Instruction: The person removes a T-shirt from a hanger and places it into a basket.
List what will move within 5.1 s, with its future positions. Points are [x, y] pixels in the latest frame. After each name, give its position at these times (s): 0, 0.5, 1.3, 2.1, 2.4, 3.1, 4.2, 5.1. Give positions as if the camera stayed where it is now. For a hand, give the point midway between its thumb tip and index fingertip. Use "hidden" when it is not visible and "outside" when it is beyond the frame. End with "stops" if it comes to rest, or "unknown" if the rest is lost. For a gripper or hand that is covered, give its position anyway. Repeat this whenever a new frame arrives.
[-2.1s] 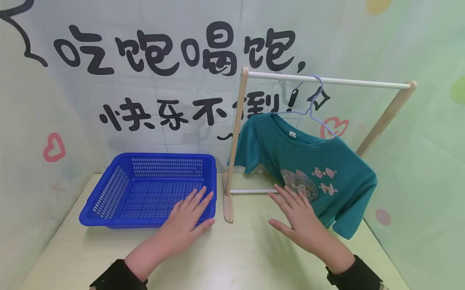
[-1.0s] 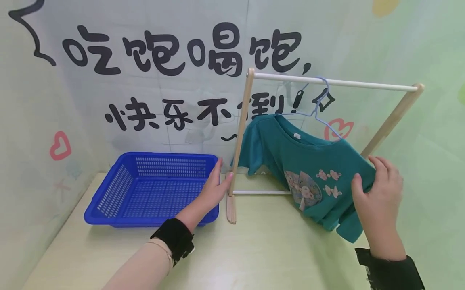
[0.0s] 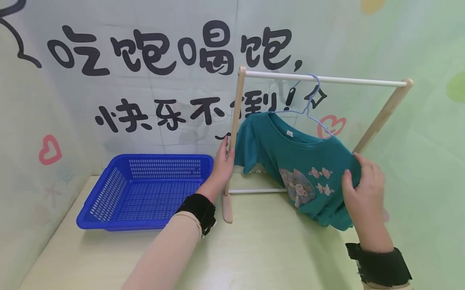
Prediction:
teal T-shirt: [302, 170] [300, 171] [299, 168] [298, 163] [297, 169] [297, 190] [298, 203] [304, 216]
light blue wire hanger: [307, 114] [305, 114] [305, 111] [314, 103] [315, 110] [309, 137] [309, 154] [309, 171]
left hand: [227, 142] [229, 145] [228, 144] [229, 144] [228, 144] [228, 144] [238, 150] [248, 173]
right hand: [343, 160] [342, 160] [341, 158] [349, 156] [348, 164] [348, 187] [349, 204] [356, 208]

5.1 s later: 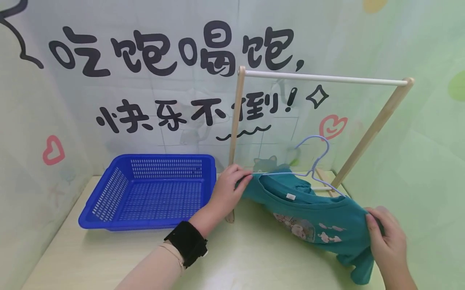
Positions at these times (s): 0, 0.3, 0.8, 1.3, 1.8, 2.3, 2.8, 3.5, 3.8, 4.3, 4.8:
teal T-shirt: [305, 217] [298, 217] [282, 225] [271, 229] [271, 231] [269, 227] [266, 225] [265, 226] stops
light blue wire hanger: [311, 173] [306, 179] [285, 186] [280, 197] [285, 203] [296, 202] [301, 197] [297, 201] [294, 202] [282, 213] [276, 207]
left hand: [249, 174] [245, 187] [229, 207] [227, 217] [224, 220] [212, 215] [205, 213] [207, 212] [197, 200] [229, 221] [219, 222]
right hand: [358, 210] [350, 201] [324, 195] [279, 193] [281, 199] [295, 198] [306, 194] [300, 198] [297, 198] [281, 209] [284, 200]

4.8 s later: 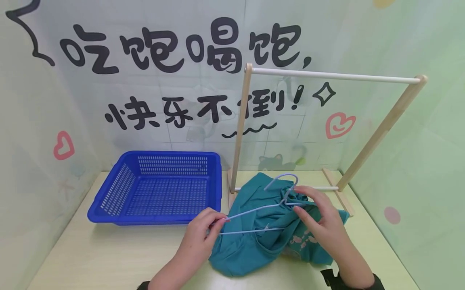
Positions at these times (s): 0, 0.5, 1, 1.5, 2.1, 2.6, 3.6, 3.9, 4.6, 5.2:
light blue wire hanger: [282, 204] [277, 197] [271, 193] [263, 191] [255, 187] [247, 183] [239, 175] [241, 175] [261, 194] [282, 189]
left hand: [224, 219] [220, 214] [212, 209] [205, 207] [197, 205] [191, 203] [190, 203] [192, 204] [207, 210] [224, 198]
right hand: [290, 197] [299, 197] [300, 196] [304, 196] [312, 196] [322, 194] [320, 194] [326, 191] [313, 201] [337, 204]

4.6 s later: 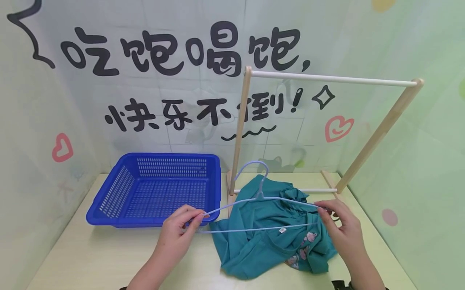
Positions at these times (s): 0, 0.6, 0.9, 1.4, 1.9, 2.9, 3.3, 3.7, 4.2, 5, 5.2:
light blue wire hanger: [259, 197] [280, 192] [298, 187] [326, 173] [325, 173] [316, 161] [324, 132] [321, 105] [304, 114] stops
left hand: [204, 213] [222, 200] [228, 179] [227, 153] [233, 141] [235, 147] stops
right hand: [311, 205] [335, 209] [355, 212] [382, 213] [381, 213] [368, 200] [366, 178] [360, 155] [340, 155] stops

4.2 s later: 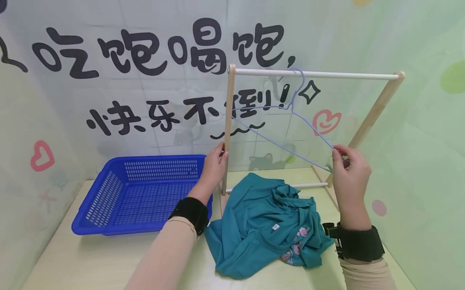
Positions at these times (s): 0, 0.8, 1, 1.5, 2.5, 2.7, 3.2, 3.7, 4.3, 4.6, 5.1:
teal T-shirt: [267, 225] [267, 225] [267, 225] [267, 225] [267, 225] [267, 225] [267, 222] [266, 222] [257, 224] [253, 227] [251, 229]
left hand: [224, 146] [223, 146] [223, 145] [223, 144] [232, 174] [237, 197] [239, 232] [236, 231] [243, 230] [247, 229] [248, 228]
right hand: [328, 148] [330, 148] [331, 147] [336, 164] [318, 198] [316, 203] [299, 215] [288, 218] [265, 221] [256, 221] [249, 221]

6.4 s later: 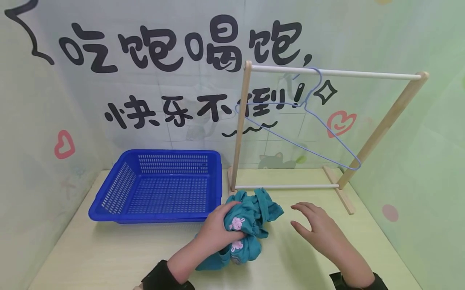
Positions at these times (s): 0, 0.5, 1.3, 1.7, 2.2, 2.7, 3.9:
teal T-shirt: [243, 226] [232, 209] [208, 188] [199, 181] [184, 177] [174, 173] [175, 183]
left hand: [242, 214] [228, 198] [198, 174] [190, 169] [179, 165] [170, 165] [172, 167]
right hand: [286, 212] [291, 209] [296, 209] unknown

